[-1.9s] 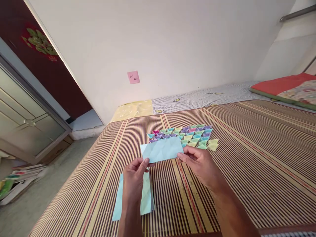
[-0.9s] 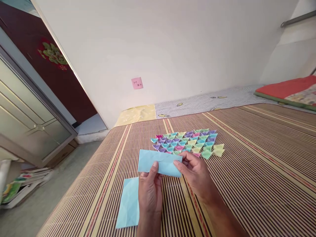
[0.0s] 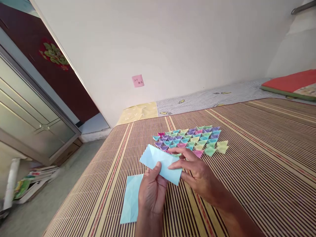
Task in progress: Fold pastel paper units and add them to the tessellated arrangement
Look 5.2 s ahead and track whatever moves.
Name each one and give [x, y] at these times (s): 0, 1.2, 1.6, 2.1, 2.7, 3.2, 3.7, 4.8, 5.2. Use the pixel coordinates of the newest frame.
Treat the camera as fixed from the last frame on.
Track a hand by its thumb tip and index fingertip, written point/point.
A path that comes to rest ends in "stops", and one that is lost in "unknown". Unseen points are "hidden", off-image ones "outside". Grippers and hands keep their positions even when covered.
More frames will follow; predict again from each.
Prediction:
light blue origami paper: [161, 164] [165, 159] [162, 159] [170, 160] [175, 163] [171, 159] [172, 159] [179, 167] [176, 168]
left hand: [160, 160]/[155, 150] [167, 160]/[166, 157] [164, 158]/[163, 154] [177, 163]/[176, 160] [171, 161]/[170, 161] [170, 163]/[161, 159] [175, 164]/[170, 162] [171, 159]/[173, 153] [176, 165]/[173, 157]
right hand: [183, 170]/[168, 170] [176, 160]/[183, 167] [178, 164]/[182, 171] [180, 162]/[182, 166] [183, 159]/[181, 161] [182, 160]/[178, 156] [186, 160]/[187, 165] [184, 159]/[183, 164] [184, 160]/[178, 161]

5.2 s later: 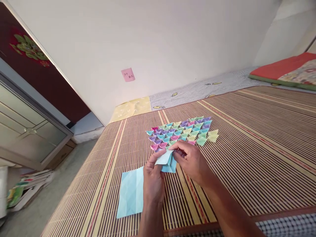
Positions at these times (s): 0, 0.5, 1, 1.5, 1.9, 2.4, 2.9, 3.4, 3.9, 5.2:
light blue origami paper: [167, 160] [167, 157] [172, 155] [174, 160] [173, 161] [167, 162] [167, 160] [168, 158] [168, 159] [164, 162]
left hand: [167, 158]/[165, 150] [167, 160]/[158, 143] [164, 155]/[167, 153] [167, 155]/[170, 160] [169, 157]/[163, 155] [168, 159]/[169, 155] [162, 166]/[162, 150] [163, 163]/[165, 152] [164, 165]/[164, 149] [164, 158]/[162, 152]
right hand: [175, 152]/[169, 154] [171, 148]/[173, 152] [171, 149]/[176, 154] [171, 149]/[173, 154] [169, 149]/[175, 157] [169, 150]/[180, 159] [172, 148]/[184, 157] [173, 147]/[186, 156] [175, 147]/[186, 156] [172, 164]/[168, 156]

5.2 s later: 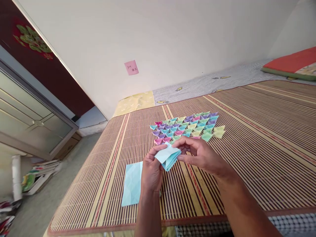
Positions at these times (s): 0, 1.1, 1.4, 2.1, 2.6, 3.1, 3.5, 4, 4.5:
light blue origami paper: [168, 156] [171, 150] [171, 152] [170, 147] [173, 146] [173, 146] [173, 154] [171, 156] [172, 156]
left hand: [168, 152]/[166, 146] [167, 151]/[166, 149] [165, 149]/[165, 148] [162, 147]/[160, 144] [164, 151]/[160, 150] [167, 152]/[162, 150] [169, 151]/[167, 146] [166, 148]/[158, 147] [166, 149]/[164, 154]
right hand: [177, 157]/[173, 150] [175, 149]/[175, 149] [174, 145]/[177, 150] [175, 146]/[172, 147] [178, 144]/[176, 146] [177, 145]/[177, 147] [174, 149]/[178, 154] [171, 149]/[177, 156] [170, 148]/[174, 153]

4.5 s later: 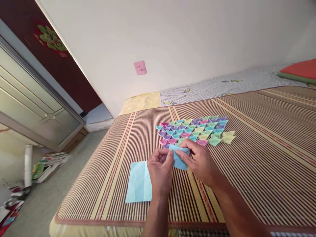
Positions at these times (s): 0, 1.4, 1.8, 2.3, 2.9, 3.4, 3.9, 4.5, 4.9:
light blue origami paper: [179, 157] [178, 161] [178, 162] [179, 161] [180, 164] stops
left hand: [173, 150]/[171, 154] [174, 150]/[172, 153] [174, 151]/[173, 156] [175, 150]/[174, 155] [177, 152]/[175, 158] stops
right hand: [178, 149]/[182, 155] [177, 152]/[180, 156] [182, 151]/[186, 156] [182, 150]/[188, 156] [183, 152]/[182, 152] [182, 153]/[184, 156] stops

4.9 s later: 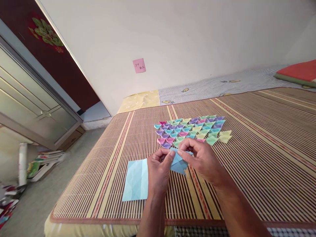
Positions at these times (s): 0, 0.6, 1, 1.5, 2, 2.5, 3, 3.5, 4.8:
light blue origami paper: [179, 162] [178, 161] [178, 160] [175, 160] [175, 157] [184, 157] [188, 161] [176, 146] [179, 143]
left hand: [175, 150]/[174, 156] [174, 150]/[170, 153] [172, 148]/[169, 153] [170, 148]/[167, 152] [169, 148]/[167, 152] [177, 155]/[174, 160] [180, 159]/[177, 164] [171, 150]/[168, 155] [183, 152]/[177, 156]
right hand: [178, 150]/[182, 154] [174, 151]/[179, 153] [182, 140]/[190, 153] [176, 149]/[187, 159] [172, 150]/[178, 154] [181, 152]/[187, 158] [184, 145]/[190, 154] [179, 141]/[178, 146] [179, 144]/[181, 147]

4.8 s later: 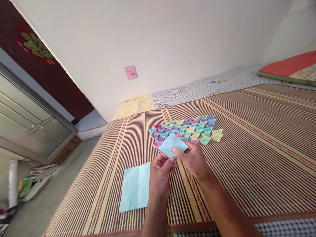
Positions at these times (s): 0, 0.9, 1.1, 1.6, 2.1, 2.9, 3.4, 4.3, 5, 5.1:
light blue origami paper: [172, 146] [169, 155] [169, 155] [168, 156] [164, 152] [166, 154] [166, 154] [166, 160] stops
left hand: [176, 156]/[171, 160] [170, 156]/[167, 155] [172, 157]/[168, 157] [170, 157]/[167, 158] [166, 156]/[166, 161] [166, 155]/[162, 159] [166, 154]/[162, 159] [165, 155]/[164, 157] [161, 152]/[164, 157] [161, 152]/[164, 157]
right hand: [172, 148]/[174, 150] [174, 150]/[176, 150] [174, 150]/[174, 149] [172, 154]/[177, 159] [170, 151]/[173, 157] [170, 150]/[175, 159] [170, 150]/[176, 158] [168, 155]/[173, 161] [165, 157]/[169, 157] [165, 157]/[169, 159]

